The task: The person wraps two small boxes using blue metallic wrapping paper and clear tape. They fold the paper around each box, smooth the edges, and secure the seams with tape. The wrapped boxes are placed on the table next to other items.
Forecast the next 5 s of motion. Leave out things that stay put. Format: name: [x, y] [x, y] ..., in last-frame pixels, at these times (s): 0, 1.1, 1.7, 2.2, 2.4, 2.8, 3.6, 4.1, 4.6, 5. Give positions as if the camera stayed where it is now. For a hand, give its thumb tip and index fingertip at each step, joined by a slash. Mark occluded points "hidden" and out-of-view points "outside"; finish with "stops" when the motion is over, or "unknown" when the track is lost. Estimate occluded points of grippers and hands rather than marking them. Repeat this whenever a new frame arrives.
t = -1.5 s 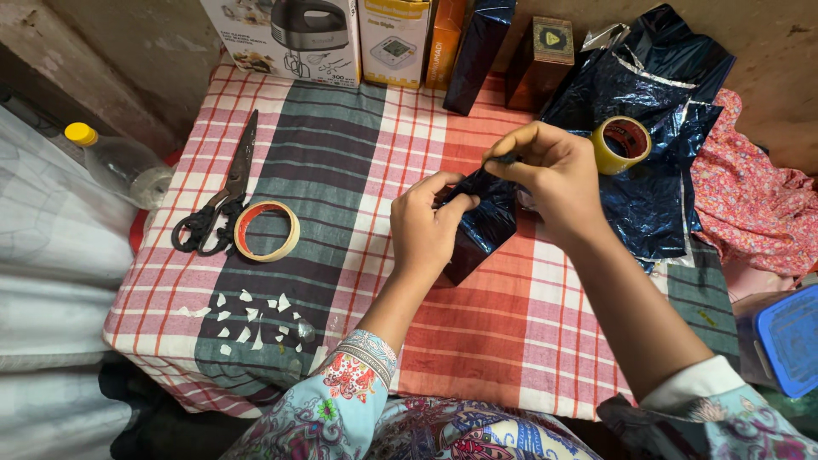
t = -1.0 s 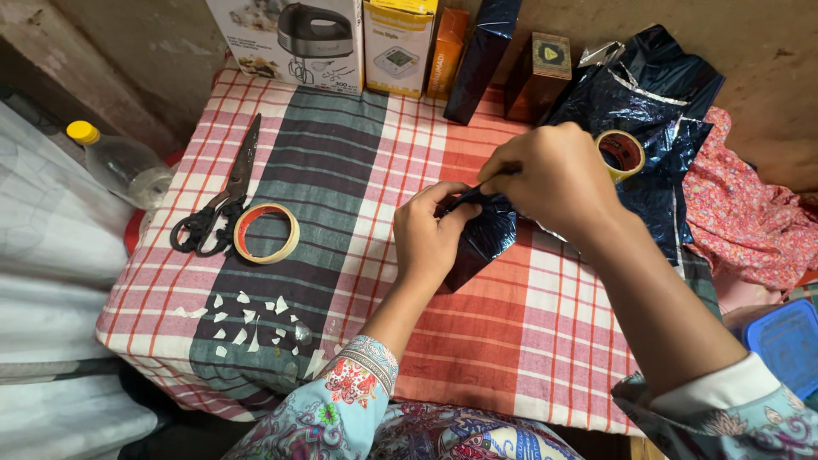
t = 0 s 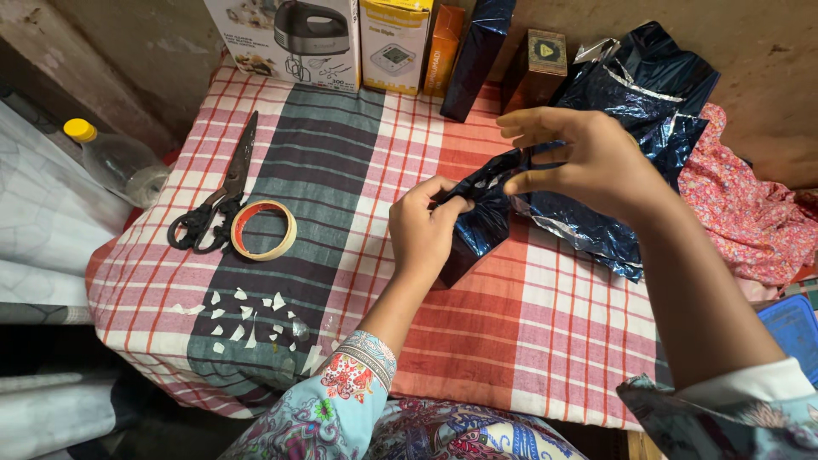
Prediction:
box wrapped in blue metallic paper: [476, 230] [473, 229] [472, 230] [473, 233] [475, 233] [476, 234] [483, 227] [485, 226] [492, 225] [496, 226]
left hand: [464, 198]/[466, 198] [458, 192]/[461, 193] [462, 197]/[459, 194] [481, 203]/[464, 201] [480, 204]/[468, 196] [481, 205]/[466, 192] [478, 207]/[465, 197] [473, 206]/[473, 200] [519, 238]/[487, 209] [522, 240]/[494, 214]
right hand: [506, 189]/[500, 126] [495, 196]/[496, 175] [483, 195]/[486, 175] [483, 199]/[490, 185] [486, 195]/[491, 185] [492, 195]/[489, 189] [514, 198]/[487, 193] [494, 200]/[493, 203] [501, 201]/[502, 169] [504, 199]/[500, 185]

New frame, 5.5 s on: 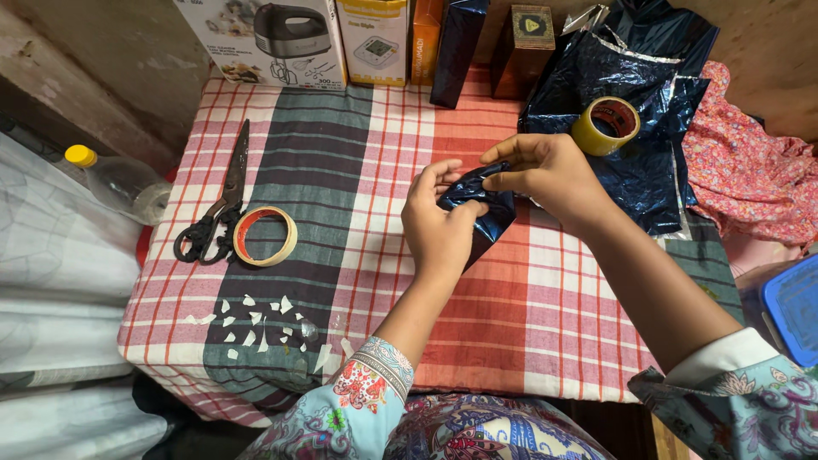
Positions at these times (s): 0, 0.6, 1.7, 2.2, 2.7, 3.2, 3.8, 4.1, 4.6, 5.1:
box wrapped in blue metallic paper: [481, 215] [479, 221] [477, 232] [468, 227] [482, 224] [469, 218] [466, 221] stops
left hand: [484, 205]/[460, 164] [481, 207]/[474, 185] [465, 207]/[470, 187] [458, 207]/[455, 184] [478, 214]/[467, 200] [480, 210]/[451, 188] [464, 201]/[448, 180] [460, 200]/[447, 177] [460, 200]/[453, 189] [463, 204]/[456, 191]
right hand: [490, 185]/[483, 163] [493, 201]/[488, 177] [494, 206]/[486, 195] [475, 221]/[476, 199] [488, 213]/[501, 191] [491, 216]/[492, 191] [481, 213]/[476, 197] [474, 203]/[483, 144] [492, 187]/[476, 179] [487, 189]/[472, 189]

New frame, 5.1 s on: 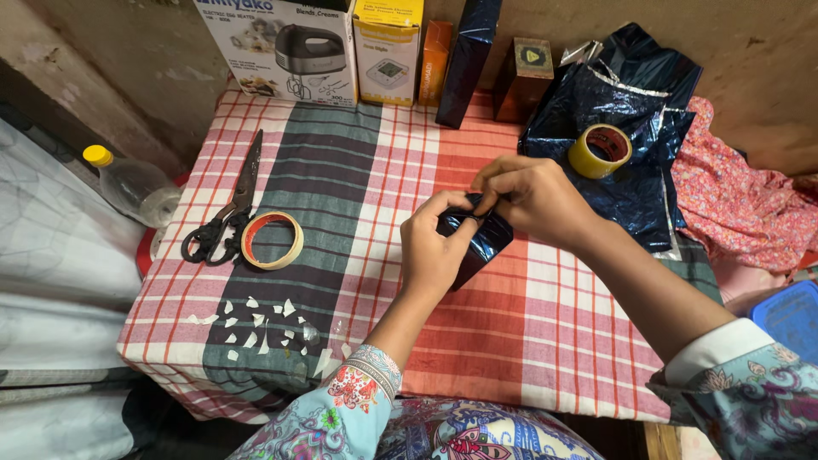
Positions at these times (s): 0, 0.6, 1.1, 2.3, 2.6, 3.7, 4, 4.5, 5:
box wrapped in blue metallic paper: [478, 240] [486, 231] [488, 225] [479, 230] [476, 231] [478, 231] [476, 219] [479, 230] [479, 229]
left hand: [473, 220]/[467, 207] [477, 218]/[474, 210] [478, 219]/[476, 207] [490, 254]/[478, 219] [490, 256]/[479, 224] [494, 257]/[493, 235] [491, 242]/[485, 221] [508, 253]/[488, 224] [507, 256]/[500, 229]
right hand: [497, 207]/[483, 206] [501, 205]/[493, 186] [505, 206]/[492, 196] [502, 212]/[490, 198] [500, 204]/[494, 195] [498, 206]/[507, 195] [519, 184]/[536, 181] [487, 209]/[486, 199] [490, 209]/[492, 197]

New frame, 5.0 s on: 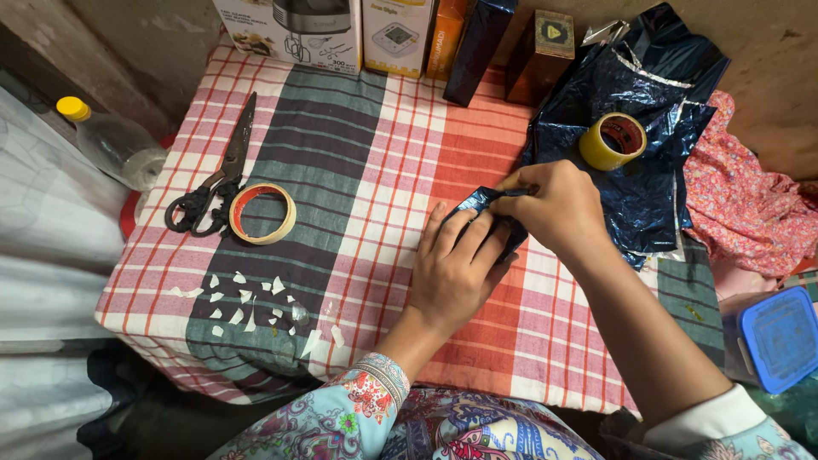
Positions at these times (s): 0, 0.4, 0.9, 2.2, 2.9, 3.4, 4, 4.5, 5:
box wrapped in blue metallic paper: [486, 224] [481, 224] [477, 225] [474, 241] [451, 212] [435, 210] [427, 208] [421, 223] [434, 214]
left hand: [514, 255]/[509, 226] [509, 258]/[502, 235] [510, 253]/[501, 229] [491, 212]/[498, 205] [462, 193]/[448, 173] [444, 207]/[438, 175] [434, 200]/[434, 164] [435, 205]/[429, 187] [442, 203]/[427, 175]
right hand: [500, 203]/[502, 190] [499, 210]/[498, 192] [496, 217]/[497, 202] [508, 234]/[511, 210] [481, 208]/[480, 203] [472, 229]/[506, 195] [453, 226]/[465, 216] [337, 353]/[317, 334] [297, 282]/[291, 266]

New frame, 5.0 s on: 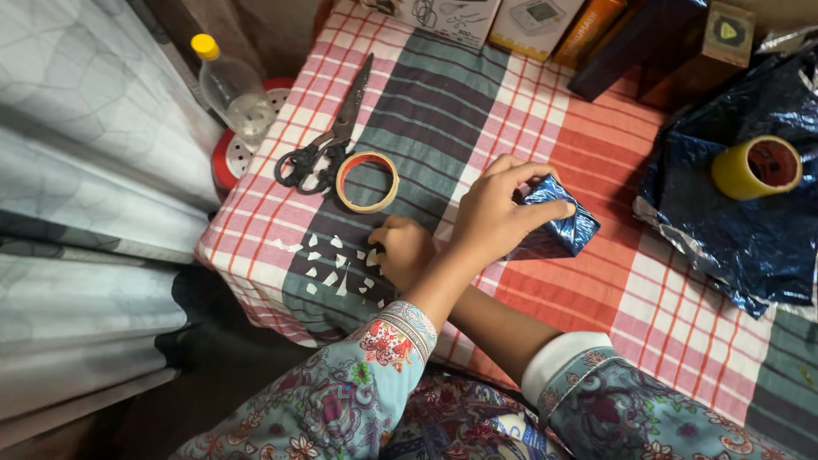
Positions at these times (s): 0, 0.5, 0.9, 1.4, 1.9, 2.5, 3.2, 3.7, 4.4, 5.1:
box wrapped in blue metallic paper: [555, 221] [553, 220] [551, 233] [547, 234] [547, 234] [546, 236] [545, 258] [542, 265] [543, 273] [537, 272]
small piece of white tape: [374, 257] [461, 255] [593, 251] [567, 226] [580, 224] [565, 221] [557, 258] [549, 267] [544, 280] [543, 284]
left hand: [570, 211]/[552, 175] [570, 208]/[550, 174] [564, 223]/[542, 190] [559, 224]/[539, 194] [560, 225]/[541, 199] [556, 229]/[541, 200] [549, 289]/[548, 235] [545, 298]/[551, 245] [547, 308]/[538, 245] [543, 308]/[545, 255]
right hand: [379, 260]/[374, 243] [407, 297]/[420, 287] [600, 265]/[613, 270] [573, 228]/[586, 227] [586, 224]/[598, 223] [570, 226]/[580, 220] [570, 267]/[586, 262] [565, 255]/[563, 248] [557, 266]/[548, 260] [548, 270]/[554, 258]

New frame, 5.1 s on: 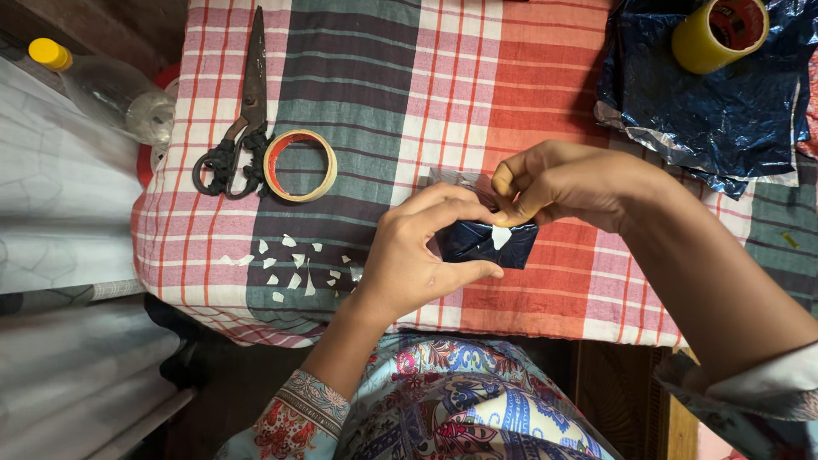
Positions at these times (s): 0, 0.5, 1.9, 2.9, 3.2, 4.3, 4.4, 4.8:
box wrapped in blue metallic paper: [486, 238] [485, 234] outside [601, 74] [599, 67] [560, 88] [553, 88] [606, 61]
left hand: [499, 275]/[491, 217] [494, 272]/[485, 211] [575, 52]/[566, 34] outside outside outside outside [598, 22]/[577, 56]
right hand: [502, 222]/[507, 207] [549, 187]/[551, 159] [632, 98]/[588, 92] outside outside outside [696, 2]/[575, 24] outside/[604, 27]

